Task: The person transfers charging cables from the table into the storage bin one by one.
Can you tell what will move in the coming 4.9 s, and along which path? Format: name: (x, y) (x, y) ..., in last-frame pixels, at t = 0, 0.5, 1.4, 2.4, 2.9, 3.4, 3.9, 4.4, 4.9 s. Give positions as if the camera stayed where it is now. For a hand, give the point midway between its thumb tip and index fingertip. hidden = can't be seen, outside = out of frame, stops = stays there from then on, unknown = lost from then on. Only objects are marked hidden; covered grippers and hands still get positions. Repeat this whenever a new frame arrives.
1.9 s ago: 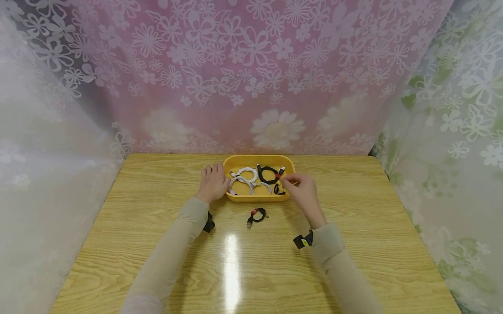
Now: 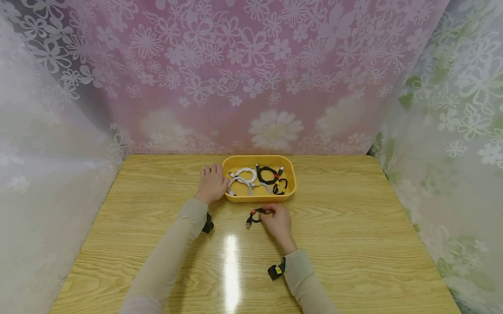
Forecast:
small coiled black cable with red tie: (256, 215) (256, 217) (258, 217) (264, 212) (265, 212) (268, 207) (270, 199) (273, 188) (273, 182)
right hand: (267, 211) (267, 212) (269, 212) (275, 208) (276, 207) (278, 203) (281, 195) (284, 184) (285, 177)

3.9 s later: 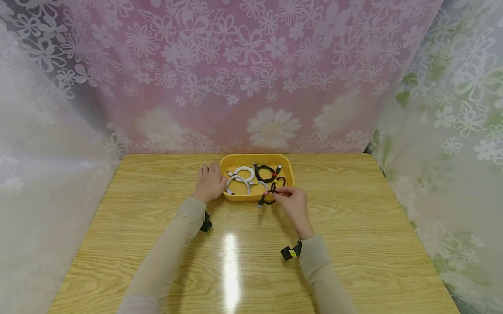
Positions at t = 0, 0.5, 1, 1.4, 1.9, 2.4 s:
small coiled black cable with red tie: (268, 197) (271, 187) (270, 181) stops
right hand: (279, 193) (281, 182) (283, 175) (282, 174) (279, 174) (280, 178)

